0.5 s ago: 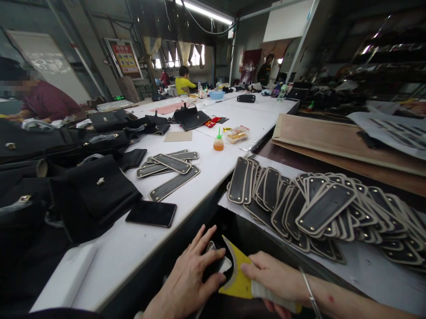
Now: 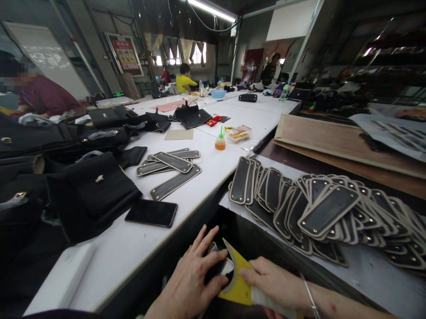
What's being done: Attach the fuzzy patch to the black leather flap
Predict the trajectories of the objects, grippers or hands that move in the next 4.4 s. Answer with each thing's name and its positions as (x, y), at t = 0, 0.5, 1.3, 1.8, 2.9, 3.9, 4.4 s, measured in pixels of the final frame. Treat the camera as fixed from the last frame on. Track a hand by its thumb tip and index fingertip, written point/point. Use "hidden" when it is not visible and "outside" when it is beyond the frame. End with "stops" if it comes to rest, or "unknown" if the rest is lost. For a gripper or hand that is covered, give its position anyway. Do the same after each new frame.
yellow notched scraper tool: (241, 279) (240, 282) (235, 281) (231, 279) (270, 274) (230, 250) (227, 244)
black leather bag piece with gray fuzzy patch: (210, 290) (210, 286) (204, 288) (199, 294) (201, 310) outside (195, 315)
left hand: (218, 281)/(230, 257) (217, 282)/(229, 253) (213, 277)/(228, 252) (213, 274)/(225, 252) (230, 273)/(214, 232) (210, 251)/(220, 245) (209, 259)/(207, 280)
right hand: (242, 271)/(244, 289) (242, 273)/(243, 293) (228, 269)/(240, 302) (224, 267)/(229, 301) (254, 280)/(244, 295) (220, 253)/(212, 248) (225, 248)/(219, 243)

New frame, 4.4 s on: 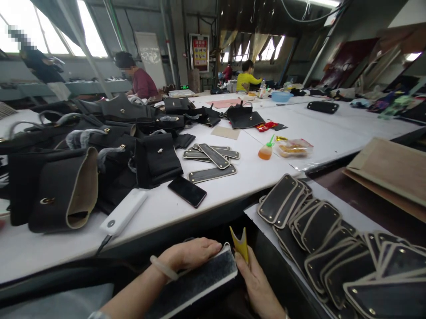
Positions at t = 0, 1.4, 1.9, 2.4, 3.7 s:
yellow notched scraper tool: (242, 248) (240, 241) (240, 245) (239, 255) (245, 239)
black leather bag piece with gray fuzzy patch: (198, 282) (204, 272) (204, 273) (202, 279) (198, 278)
left hand: (221, 249)/(215, 265) (222, 243)/(230, 236) (221, 242)/(230, 240) (223, 247)/(228, 249) (231, 238)/(214, 248)
right hand: (240, 250)/(234, 243) (223, 225)/(235, 230) (224, 227)/(236, 234) (225, 235)/(235, 242) (235, 239)/(231, 242)

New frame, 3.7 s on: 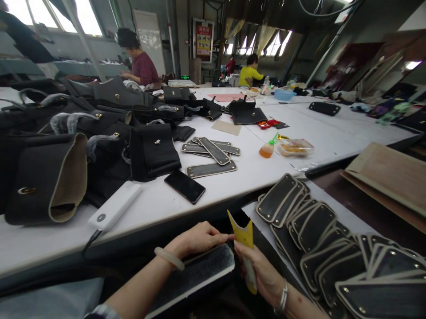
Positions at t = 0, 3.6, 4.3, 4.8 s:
yellow notched scraper tool: (244, 239) (152, 275) (147, 256) (154, 267)
black leather bag piece with gray fuzzy patch: (194, 279) (146, 294) (152, 300) (153, 301)
left hand: (230, 238)/(212, 247) (115, 296)/(145, 276) (112, 300)/(144, 280) (112, 304)/(129, 274)
right hand: (234, 239)/(229, 241) (153, 285)/(157, 280) (145, 261)/(157, 261) (136, 257)/(153, 253)

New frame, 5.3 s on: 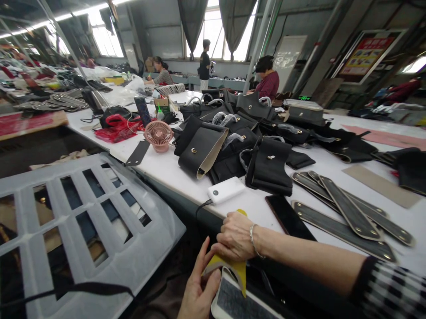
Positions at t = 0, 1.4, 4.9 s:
yellow notched scraper tool: (234, 262) (240, 271) (244, 260)
black leather bag piece with gray fuzzy patch: (243, 304) (243, 308) outside
left hand: (215, 269)/(207, 240) (218, 276)/(221, 254) (237, 272)/(239, 267)
right hand: (212, 247)/(228, 247) (218, 252)/(232, 254) (234, 276)/(244, 274)

